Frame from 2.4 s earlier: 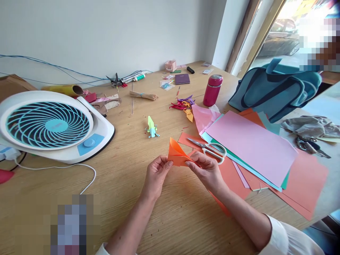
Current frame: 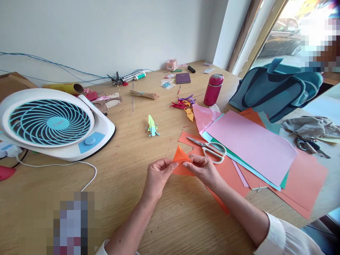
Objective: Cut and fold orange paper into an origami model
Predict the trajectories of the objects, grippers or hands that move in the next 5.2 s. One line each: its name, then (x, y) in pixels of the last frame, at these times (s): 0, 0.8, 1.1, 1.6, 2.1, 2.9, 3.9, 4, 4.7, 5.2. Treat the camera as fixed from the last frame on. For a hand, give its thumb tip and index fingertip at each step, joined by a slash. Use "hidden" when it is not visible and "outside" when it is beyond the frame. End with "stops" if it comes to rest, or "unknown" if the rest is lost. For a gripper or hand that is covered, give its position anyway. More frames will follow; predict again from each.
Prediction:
folded orange paper triangle: (181, 161) (180, 163) (181, 163) (181, 163) (180, 164) (178, 170) (178, 172) stops
left hand: (180, 164)/(178, 165) (180, 165)/(179, 168) (181, 166)/(181, 163) (180, 164)/(179, 169) (180, 165)/(179, 168) (181, 170)/(177, 169) (181, 169)/(176, 169) (180, 169)/(176, 166) (177, 165)/(172, 159) (175, 164)/(170, 155)
right hand: (184, 163)/(184, 169) (183, 164)/(186, 171) (183, 165)/(186, 171) (183, 165)/(187, 171) (182, 164)/(188, 171) (181, 170)/(190, 175) (181, 169)/(189, 174) (181, 169)/(189, 174) (180, 170)/(188, 175) (179, 173)/(186, 177)

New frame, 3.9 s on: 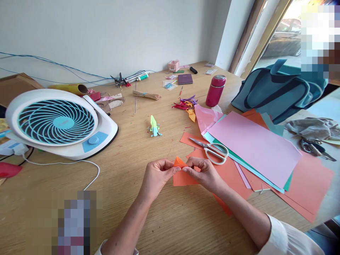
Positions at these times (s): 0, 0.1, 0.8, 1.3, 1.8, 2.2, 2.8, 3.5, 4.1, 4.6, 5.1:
folded orange paper triangle: (180, 172) (180, 172) (180, 173) (179, 174) (178, 177) (183, 167) (186, 167) (191, 179) (190, 178) (180, 164) (173, 175)
left hand: (182, 170)/(178, 169) (182, 169)/(177, 166) (179, 166)/(174, 159) (177, 164)/(172, 155) (170, 158)/(165, 150) (179, 164)/(178, 166) (180, 165)/(180, 171) (182, 171)/(181, 179) (182, 172)/(180, 179) (176, 161)/(175, 166) (169, 157)/(168, 166)
right hand: (183, 169)/(191, 175) (183, 169)/(191, 175) (182, 170)/(190, 176) (181, 173)/(188, 177) (179, 177)/(186, 180) (185, 164)/(191, 170) (184, 166)/(186, 167) (185, 168)/(189, 171) (194, 155)/(198, 159) (184, 164)/(187, 171) (179, 178)/(194, 180)

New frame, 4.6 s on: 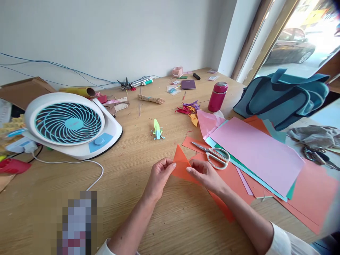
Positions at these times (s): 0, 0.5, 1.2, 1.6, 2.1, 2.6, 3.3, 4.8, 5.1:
folded orange paper triangle: (182, 166) (175, 178) (178, 169) (173, 166) (173, 166) (175, 165) (175, 177) (179, 189) (174, 190)
left hand: (178, 163)/(177, 169) (172, 160)/(170, 169) (173, 163)/(174, 170) (167, 163)/(166, 172) (172, 164)/(170, 172) (177, 168)/(175, 168) (173, 173)/(169, 179) (172, 180)/(170, 191) (168, 178)/(166, 189)
right hand: (186, 167)/(189, 174) (181, 181)/(195, 183) (181, 174)/(191, 182) (181, 175)/(189, 185) (180, 176)/(194, 182) (184, 173)/(188, 179) (199, 189)/(201, 205) (221, 159)/(220, 154) (215, 157)/(217, 154)

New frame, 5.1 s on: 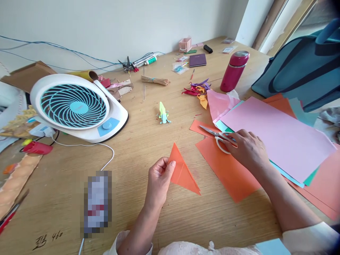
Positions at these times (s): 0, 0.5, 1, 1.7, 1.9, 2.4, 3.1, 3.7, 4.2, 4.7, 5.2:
folded orange paper triangle: (181, 172) (180, 169) (181, 168) (184, 172) (184, 171) (186, 177) (181, 172) (183, 164) (179, 158) (176, 156) (165, 152)
white-handled scissors: (220, 137) (220, 145) (202, 163) (201, 169) (205, 164) (203, 165) (207, 162) (213, 158) (216, 158) (213, 158) (206, 164)
left hand: (175, 161)/(173, 170) (173, 160)/(170, 170) (182, 165)/(178, 173) (183, 163)/(181, 166) (184, 165)/(179, 172) (186, 164)/(179, 174) (173, 153)/(170, 163) (186, 162)/(180, 159) (187, 166)/(182, 162) (193, 168)/(191, 169) (180, 162)/(180, 165)
right hand: (225, 141)/(227, 138) (213, 156)/(214, 155) (191, 178)/(196, 175) (196, 180)/(200, 185) (197, 178)/(196, 176) (193, 184)/(196, 178) (196, 181)/(197, 174) (199, 172)/(202, 167) (200, 173)/(203, 166) (199, 174)/(201, 167) (196, 177)/(196, 171)

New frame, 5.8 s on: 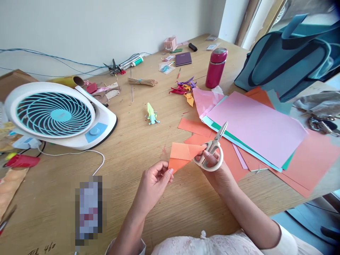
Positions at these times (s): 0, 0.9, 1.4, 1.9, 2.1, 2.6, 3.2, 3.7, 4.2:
folded orange paper triangle: (183, 154) (176, 157) (183, 151) (182, 151) (182, 151) (183, 150) (181, 159) (178, 171) (174, 153)
white-handled scissors: (214, 146) (201, 150) (204, 150) (202, 151) (202, 151) (202, 151) (207, 147) (199, 158) (209, 146)
left hand: (173, 170)/(173, 175) (156, 146)/(163, 148) (181, 151)/(180, 154) (175, 148)/(175, 160) (172, 147)/(175, 160) (163, 145)/(171, 142) (166, 161)/(168, 151) (174, 167)/(180, 161) (173, 159)/(172, 151)
right hand: (201, 151)/(201, 150) (187, 168)/(191, 163) (187, 165)/(194, 161) (187, 166)/(194, 163) (187, 166)/(193, 162) (186, 167)/(196, 166) (191, 162)/(194, 156) (189, 176)/(190, 170) (193, 158)/(196, 152)

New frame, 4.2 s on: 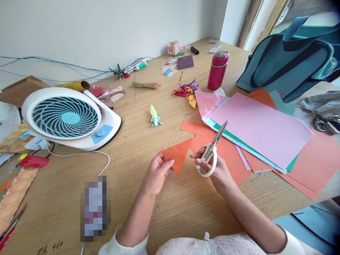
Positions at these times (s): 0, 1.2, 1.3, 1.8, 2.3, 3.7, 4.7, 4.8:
folded orange paper triangle: (178, 154) (178, 173) (178, 173) (172, 170) (171, 169) (169, 169) (170, 170) (172, 170)
white-handled scissors: (212, 147) (195, 159) (193, 159) (197, 155) (193, 159) (191, 164) (231, 141) (226, 142)
left hand: (177, 159)/(176, 152) (176, 159)/(171, 169) (176, 158)/(170, 169) (166, 152)/(163, 163) (163, 151)/(159, 163) (161, 148)/(162, 151) (167, 165)/(168, 169) (168, 166)/(170, 170)
right hand: (196, 158)/(199, 153) (185, 177)/(189, 169) (184, 179)/(189, 171) (186, 173)/(190, 166) (184, 178)/(189, 171) (184, 178)/(188, 174) (235, 145)/(237, 141) (226, 147)/(225, 143)

